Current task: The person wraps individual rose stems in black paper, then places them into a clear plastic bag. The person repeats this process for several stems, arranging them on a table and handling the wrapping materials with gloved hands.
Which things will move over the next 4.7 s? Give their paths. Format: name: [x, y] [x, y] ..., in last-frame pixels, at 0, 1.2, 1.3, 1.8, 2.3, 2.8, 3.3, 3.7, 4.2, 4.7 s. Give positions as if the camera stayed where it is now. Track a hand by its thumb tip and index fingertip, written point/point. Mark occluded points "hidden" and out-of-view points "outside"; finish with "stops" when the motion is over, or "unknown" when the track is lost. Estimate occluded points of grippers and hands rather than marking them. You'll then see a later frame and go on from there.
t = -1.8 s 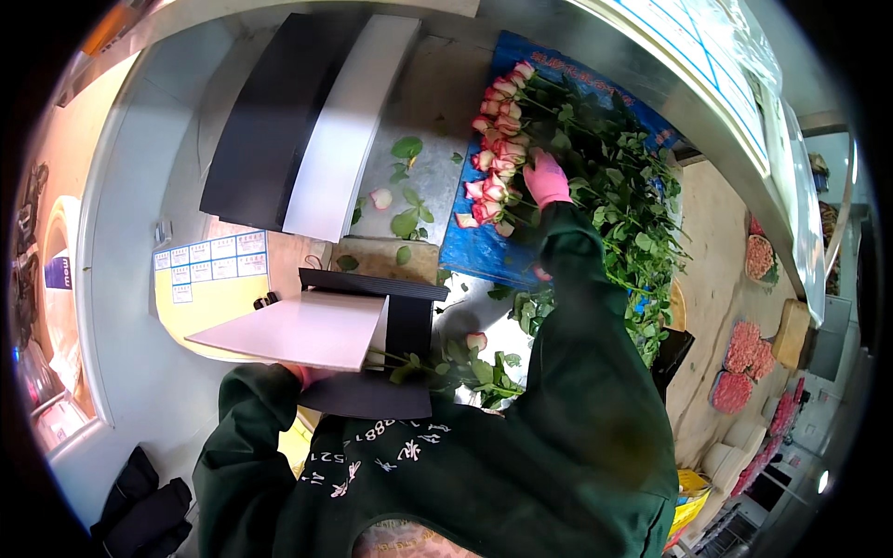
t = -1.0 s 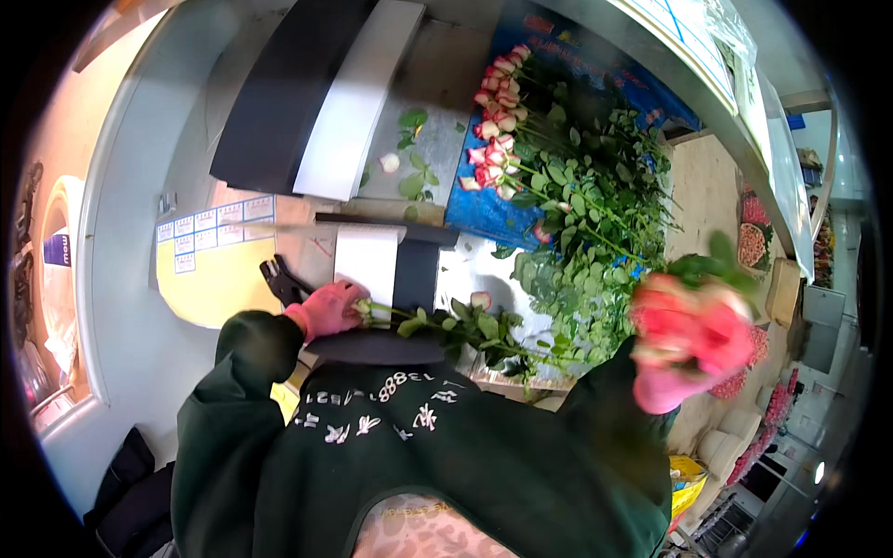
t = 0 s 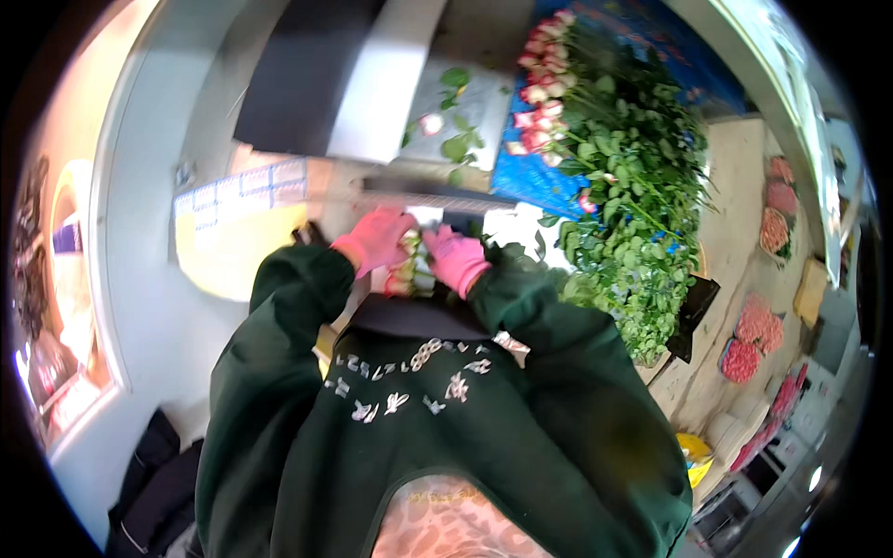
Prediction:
white paper strip: [426, 205] [426, 205] [426, 205] [426, 205] [400, 265] [402, 282] stops
bunch of pink roses: [414, 244] [424, 240] [413, 218] [413, 234] hidden hidden hidden hidden hidden hidden
pink rose stem: hidden hidden hidden hidden hidden hidden [573, 107] [566, 135] [788, 269] [407, 291]
left hand: [403, 255]/[411, 224] [399, 253]/[408, 231] [401, 255]/[411, 232] [405, 251]/[415, 225] [375, 250]/[388, 225] [414, 254]/[426, 234] [411, 259]/[426, 237] [416, 251]/[430, 231] stops
right hand: [435, 259]/[435, 238] [453, 246]/[452, 232] [430, 228]/[433, 216] [435, 228]/[435, 217] [443, 314]/[438, 307] [548, 181]/[541, 177] [595, 117]/[599, 106] [562, 174]/[572, 156] [735, 243]/[745, 218] [428, 295]/[430, 284]

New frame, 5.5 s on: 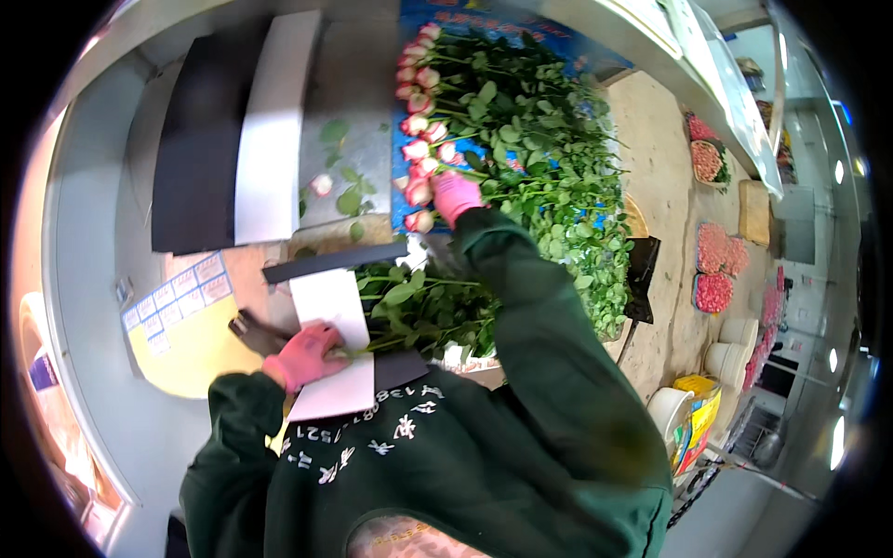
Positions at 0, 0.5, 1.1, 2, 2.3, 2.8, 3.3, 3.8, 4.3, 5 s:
pair of pink roses: [420, 188] [420, 188] [425, 204] [329, 319] [328, 331] stops
pink rose stem: hidden hidden hidden hidden hidden [433, 130] [485, 148] [417, 151] [421, 202] [421, 202]
pink rose stem: hidden hidden hidden hidden hidden hidden hidden hidden [418, 153] [394, 279]
left hand: [343, 364]/[338, 345] [341, 363]/[339, 345] [344, 363]/[340, 344] [336, 341]/[324, 307] [333, 341]/[333, 316] [335, 345]/[334, 315] [334, 344]/[333, 315] [335, 344]/[333, 315] [330, 346]/[330, 316] [331, 327]/[329, 310]
right hand: [437, 188]/[435, 185] [438, 196]/[437, 181] [451, 213]/[443, 180] [352, 337]/[344, 306] [433, 208]/[431, 199] [439, 154]/[441, 142] [523, 149]/[520, 125] [440, 157]/[443, 140] [434, 150]/[433, 145] [445, 280]/[441, 268]

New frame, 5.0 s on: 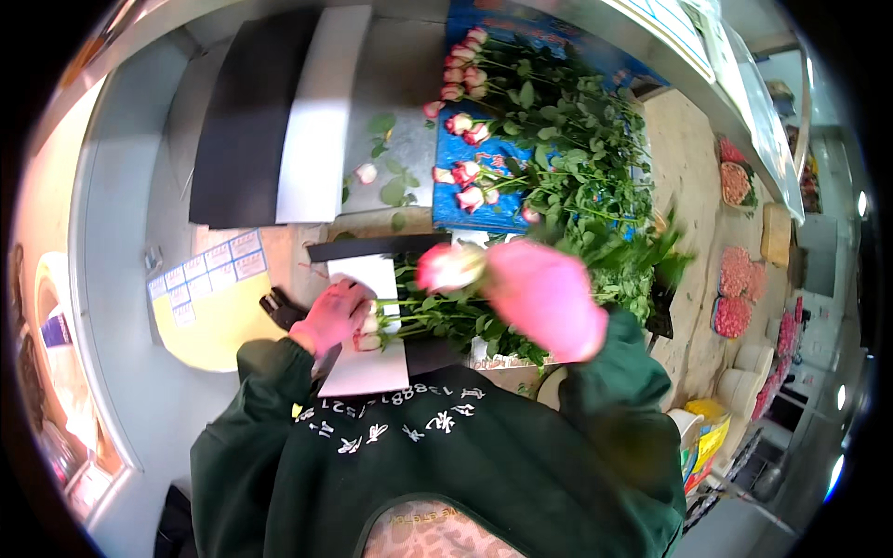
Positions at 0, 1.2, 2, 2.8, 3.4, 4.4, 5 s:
black wrapping paper: [423, 318] [423, 318] [423, 318] [423, 318] [423, 318] [386, 305] [387, 309]
white paper strip: [366, 329] [366, 329] [366, 329] [366, 329] [370, 304] hidden hidden
pink rose stem: [470, 199] [476, 143] [367, 296] [363, 267] hidden hidden hidden
pink rose stem: [446, 268] [359, 292] hidden hidden hidden hidden hidden
left hand: [370, 310]/[369, 294] [365, 309]/[365, 281] [366, 306]/[368, 279] [370, 307]/[373, 280] [345, 312]/[349, 288] [348, 341]/[347, 324] [396, 348]/[413, 324]
right hand: [494, 275]/[492, 263] [514, 157]/[507, 156] [415, 284]/[408, 268] [385, 274]/[386, 264] [385, 275]/[404, 282] [378, 311]/[369, 283] [382, 283]/[364, 259]

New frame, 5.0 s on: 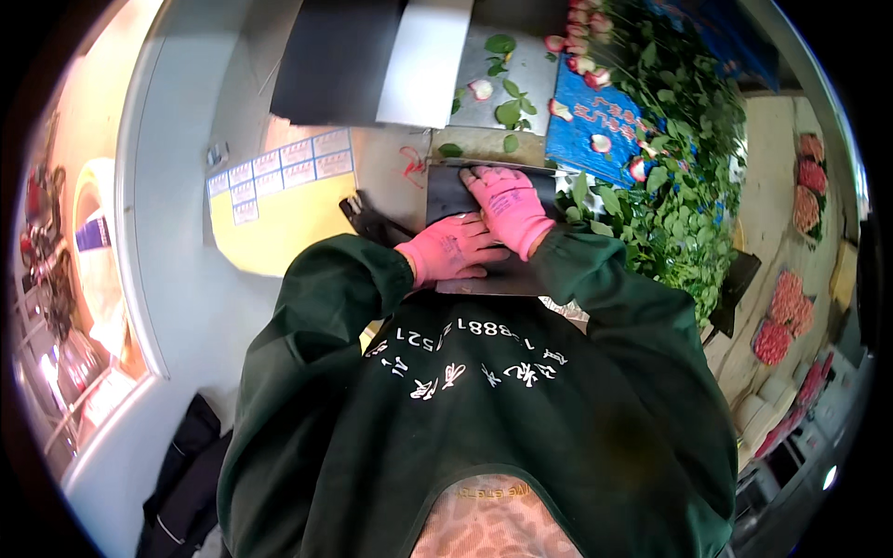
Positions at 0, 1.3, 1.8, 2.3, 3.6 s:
black wrapping paper: [486, 230] [491, 227] [493, 225] [499, 232] [626, 273]
black stapler: [370, 220] [567, 232] [581, 225] [422, 232] hidden
left hand: [484, 274]/[508, 251] [482, 269]/[506, 240] [475, 241]/[501, 233] [480, 206]/[506, 221] [577, 260]/[563, 241]
right hand: [482, 202]/[467, 174] [589, 259]/[589, 233] [588, 265]/[597, 248] [401, 232]/[408, 230] [679, 339]/[679, 329]

